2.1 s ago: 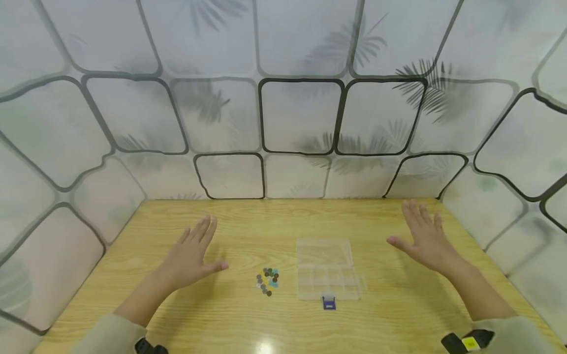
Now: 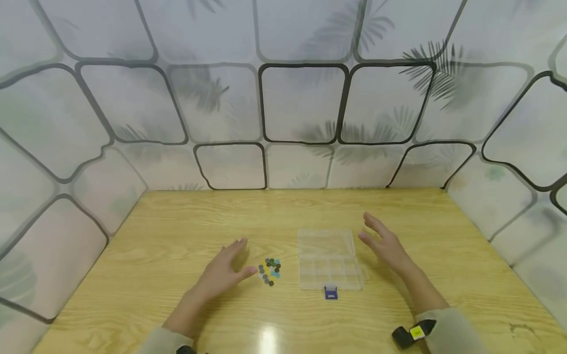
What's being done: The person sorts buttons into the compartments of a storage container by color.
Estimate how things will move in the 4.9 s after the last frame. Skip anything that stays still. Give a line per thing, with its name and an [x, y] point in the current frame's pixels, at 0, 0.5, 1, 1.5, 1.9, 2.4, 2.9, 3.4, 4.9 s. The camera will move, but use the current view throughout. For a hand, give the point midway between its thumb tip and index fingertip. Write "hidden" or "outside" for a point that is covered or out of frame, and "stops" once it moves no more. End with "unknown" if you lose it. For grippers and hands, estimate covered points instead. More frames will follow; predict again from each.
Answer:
white button: [261, 276] [261, 276] [261, 276] [261, 276] [261, 276] [260, 275] [260, 274] [261, 275] [253, 263]
left hand: [251, 254] [251, 256] [256, 266] [260, 272] [263, 275] [262, 277] [261, 278] [261, 278] [254, 265]
right hand: [362, 223] [361, 223] [357, 224] [348, 233] [343, 240] stops

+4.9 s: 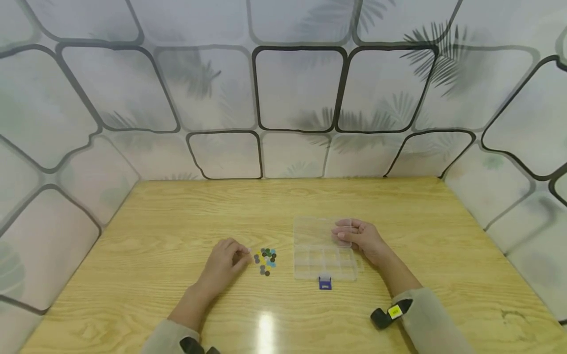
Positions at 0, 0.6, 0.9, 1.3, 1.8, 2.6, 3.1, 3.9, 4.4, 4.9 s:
white button: [249, 255] [250, 250] [251, 251] [252, 251] [253, 250] [253, 251] [252, 250] [273, 252] [291, 249] [316, 241]
left hand: [250, 257] [250, 251] [251, 253] [251, 253] [252, 252] [253, 253] [252, 251] [273, 256] [290, 251] [315, 241]

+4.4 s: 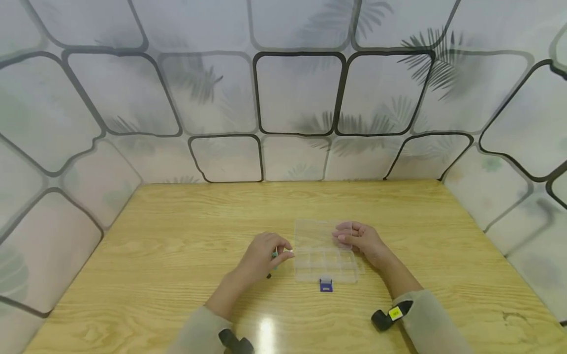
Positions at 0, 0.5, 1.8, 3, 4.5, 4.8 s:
white button: [292, 251] [316, 243] [334, 249] hidden hidden hidden
left hand: [291, 252] [316, 243] [333, 250] [285, 244] [259, 261] [260, 264]

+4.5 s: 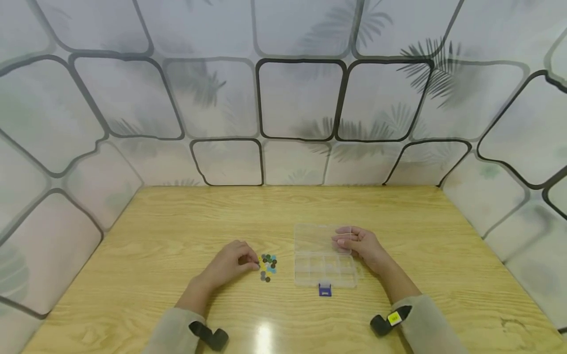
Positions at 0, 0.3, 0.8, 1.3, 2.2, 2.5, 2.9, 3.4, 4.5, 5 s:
purple-gray button: [259, 266] [259, 267] [259, 267] [259, 267] [268, 263] [277, 259] [293, 259] [315, 262] [327, 278] [327, 278]
left hand: [259, 264] [259, 267] [260, 268] [260, 270] [269, 264] [277, 262] [292, 262] [314, 263] [331, 267] [316, 268]

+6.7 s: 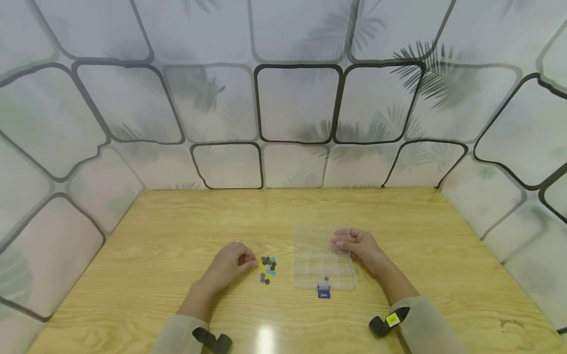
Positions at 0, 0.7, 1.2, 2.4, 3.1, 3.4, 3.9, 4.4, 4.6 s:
purple-gray button: hidden [257, 266] [257, 265] [262, 262] [291, 265] [304, 264] [325, 268] [333, 272] [333, 281]
left hand: [256, 262] [258, 267] [257, 268] [262, 265] [291, 268] [303, 266] [324, 270] [333, 272] [333, 271]

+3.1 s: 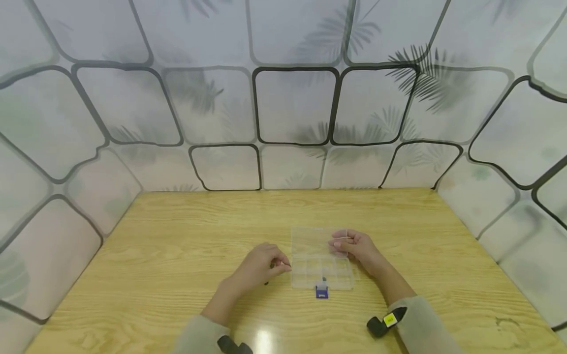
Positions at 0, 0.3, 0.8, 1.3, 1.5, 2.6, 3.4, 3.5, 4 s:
purple-gray button: [290, 265] [302, 264] [323, 268] [331, 272] [331, 281] stops
left hand: [289, 268] [301, 266] [322, 270] [331, 272] [331, 271] [279, 257] [256, 255] [259, 256] [258, 260]

